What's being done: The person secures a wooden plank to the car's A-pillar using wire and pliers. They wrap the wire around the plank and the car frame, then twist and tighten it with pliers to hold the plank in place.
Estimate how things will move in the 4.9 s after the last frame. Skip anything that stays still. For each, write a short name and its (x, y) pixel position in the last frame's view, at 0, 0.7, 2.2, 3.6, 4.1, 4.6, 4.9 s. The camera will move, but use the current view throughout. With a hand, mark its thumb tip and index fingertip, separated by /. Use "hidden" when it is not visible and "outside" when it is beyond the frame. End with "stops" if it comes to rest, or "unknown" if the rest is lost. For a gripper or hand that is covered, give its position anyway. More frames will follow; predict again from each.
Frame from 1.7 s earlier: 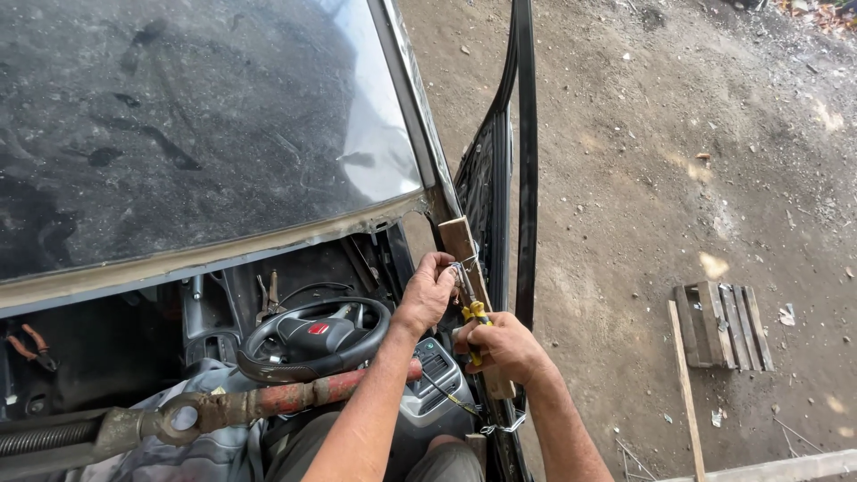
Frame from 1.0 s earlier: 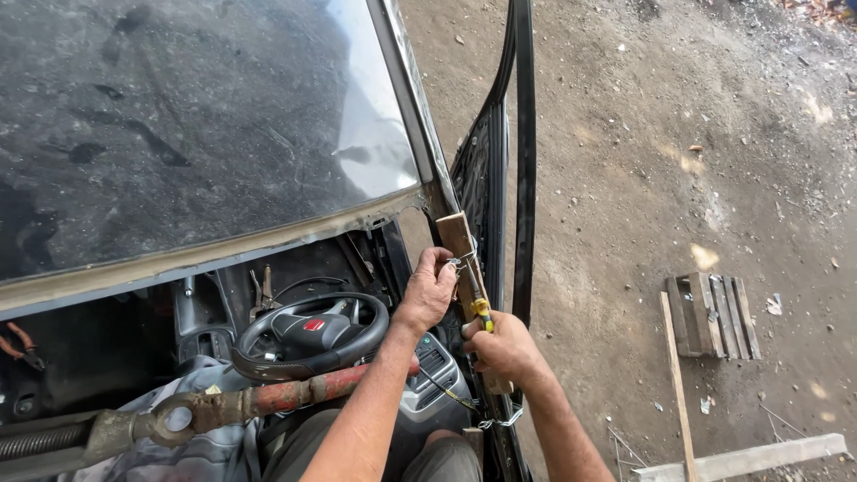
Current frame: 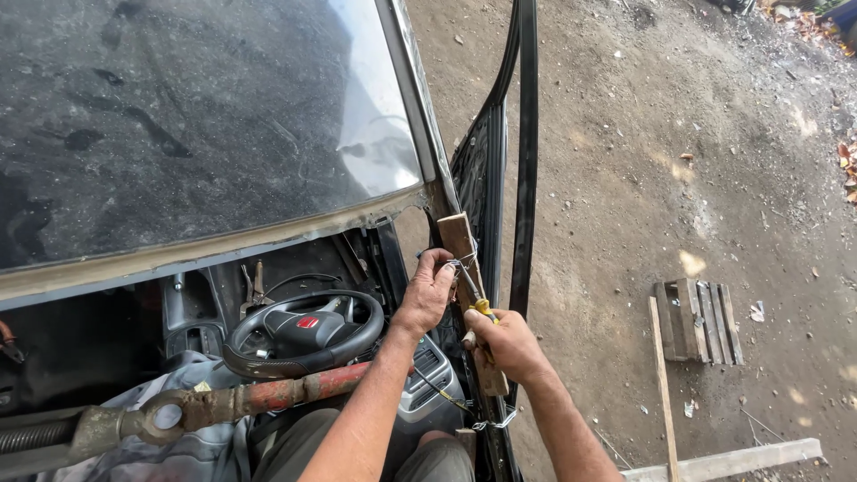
yellow-handled pliers: (481, 308) (465, 305) (467, 317) (463, 324) (461, 335) (456, 334) (454, 328)
twisted silver wire loop: (459, 262) (458, 264) (454, 267) (456, 274) (456, 285) (457, 283) (453, 275)
left hand: (452, 267)/(453, 261) (448, 268)/(449, 266) (435, 258)/(436, 263) (446, 264)/(444, 274) (440, 276)/(443, 283) (451, 281)/(449, 298) (438, 273)/(444, 292)
right hand: (469, 313)/(470, 335) (449, 314)/(456, 335) (458, 327)/(456, 346) (451, 332)/(449, 350) (451, 346)/(462, 358) (447, 349)/(454, 359) (443, 342)/(452, 351)

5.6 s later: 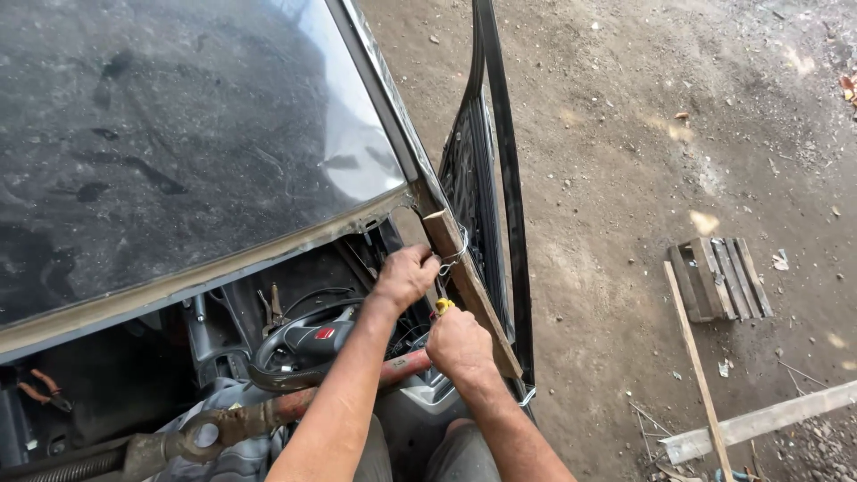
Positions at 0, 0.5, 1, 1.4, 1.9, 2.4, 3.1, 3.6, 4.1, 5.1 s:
yellow-handled pliers: (445, 307) (453, 297) (459, 329) (455, 327) (453, 313) (461, 322) (458, 334) (462, 318) (426, 293) (408, 324)
twisted silver wire loop: (450, 261) (450, 264) (458, 265) (458, 265) (460, 268) (456, 275) (452, 274) (453, 270) (453, 249) (460, 240)
left hand: (436, 255)/(432, 254) (437, 258)/(437, 265) (446, 251)/(444, 266) (442, 249)/(440, 266) (439, 265)/(442, 272) (443, 271)/(445, 281) (444, 274)/(445, 286) (436, 267)/(439, 272) (441, 300)/(448, 305) (458, 252)/(441, 264)
right hand: (439, 321)/(446, 328) (451, 321)/(459, 323) (450, 345)/(458, 354) (445, 346)/(450, 357) (443, 328)/(449, 343) (451, 330)/(464, 343) (475, 330)/(474, 360) (451, 329)/(463, 348) (412, 300)/(417, 324) (397, 335)/(409, 344)

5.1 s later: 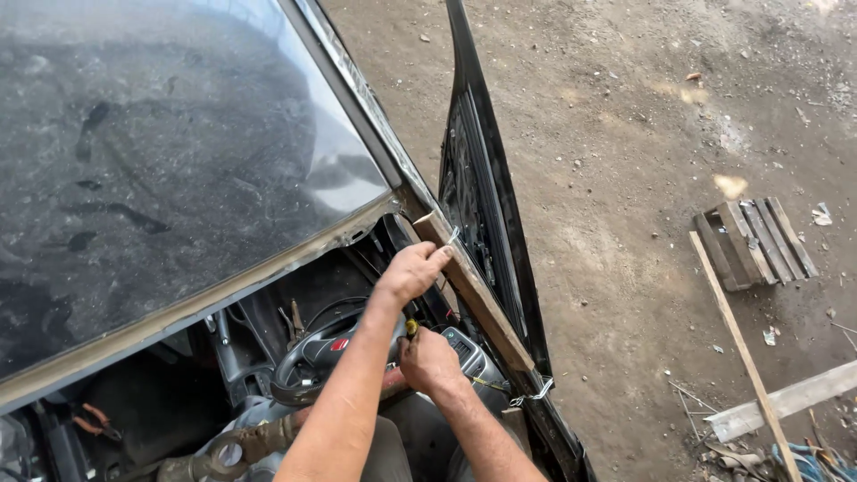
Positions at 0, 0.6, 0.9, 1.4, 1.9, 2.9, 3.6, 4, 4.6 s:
yellow-handled pliers: (411, 327) (409, 421) (413, 449) hidden hidden hidden hidden hidden hidden
wide brown wooden plank: (478, 297) (478, 297) (478, 297) (464, 284) (467, 287) (462, 295) (443, 270) (452, 304) (483, 322)
twisted silver wire loop: (451, 238) (450, 233) (449, 229) (448, 233) (447, 237) (446, 247) (432, 227) (438, 235) (441, 244)
left hand: (451, 250)/(437, 264) (448, 242)/(441, 256) (447, 237)/(438, 253) (442, 241)/(438, 254) (446, 242)/(432, 256) (437, 262)/(433, 268) (429, 233)/(423, 242) (429, 250)/(420, 250) (435, 261)/(432, 266)
right hand: (400, 339)/(414, 347) (407, 431)/(422, 435) (406, 457)/(420, 473) (448, 306)/(464, 299) (438, 282)/(431, 297) (437, 284)/(424, 290) (452, 316)/(478, 293) (456, 350)/(477, 324) (496, 372)/(505, 359)

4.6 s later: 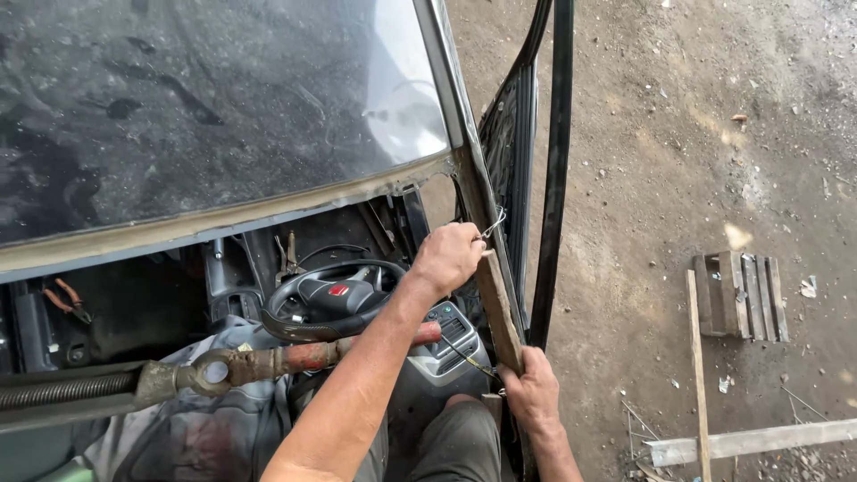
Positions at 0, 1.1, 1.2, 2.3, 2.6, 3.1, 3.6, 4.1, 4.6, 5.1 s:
wide brown wooden plank: (499, 313) (483, 228) (484, 229) (486, 231) (494, 238) stops
narrow brown wooden plank: (504, 436) (504, 436) (504, 436) (504, 436) (504, 436) (504, 436) (495, 366) (486, 298) (463, 243) (463, 241)
left hand: (484, 241)/(476, 244) (475, 222)/(469, 223) (479, 217)/(474, 221) (491, 287)/(480, 285) (466, 304)/(463, 305) (420, 328)/(419, 330) (446, 294)/(442, 292) (454, 238)/(448, 222) (453, 239)/(461, 237) (458, 245)/(457, 238)
right hand: (502, 365)/(514, 355) (484, 281)/(509, 253) (484, 279)/(508, 253) (500, 259)/(518, 238) (526, 439)/(523, 445) unknown

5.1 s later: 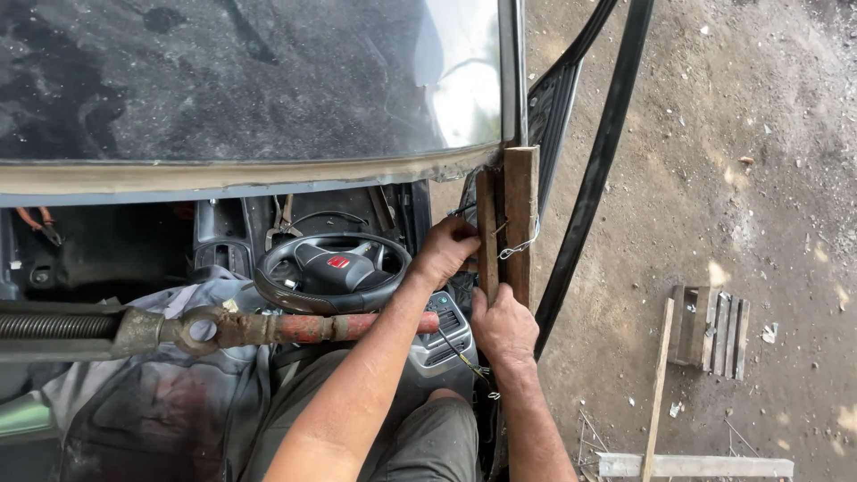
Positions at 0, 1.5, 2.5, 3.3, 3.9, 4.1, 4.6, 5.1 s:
twisted silver wire loop: (518, 248) (518, 248) (511, 232) (511, 225) (515, 215) stops
left hand: (480, 241)/(478, 233) (483, 243)/(471, 225) (488, 235)/(473, 229) (484, 224)/(489, 227) (482, 221)/(483, 224) (481, 219)/(475, 219) (483, 218)/(467, 213) (478, 212)/(470, 207)
right hand: (477, 289)/(497, 299) (507, 278)/(527, 279) (509, 236)/(536, 216) (506, 226)/(534, 207) (501, 220)/(536, 198) (490, 229)/(536, 196) (480, 246)/(552, 200) (482, 246)/(545, 200)

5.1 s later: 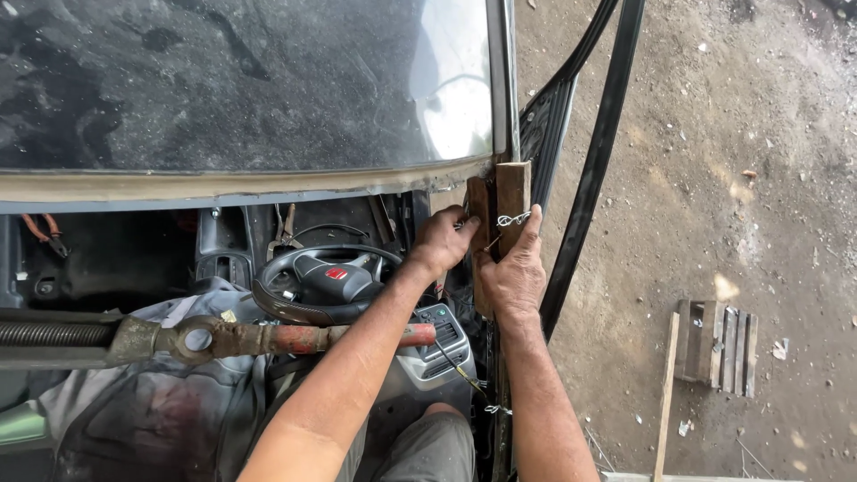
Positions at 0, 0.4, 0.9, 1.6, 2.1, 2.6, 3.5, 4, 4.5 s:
left hand: (478, 223)/(470, 218) (489, 239)/(487, 225) (485, 236)/(485, 227) (492, 236)/(492, 222) (496, 218)/(477, 233) (509, 219)/(455, 242) (498, 219)/(445, 237) (500, 220)/(447, 241) (494, 221)/(440, 239)
right hand: (483, 256)/(543, 208) (486, 257)/(544, 212) (481, 256)/(543, 212) (486, 253)/(536, 213) (483, 251)/(536, 213) (485, 252)/(534, 214) (488, 267)/(531, 227) (508, 271)/(533, 244) (508, 326)/(525, 317)

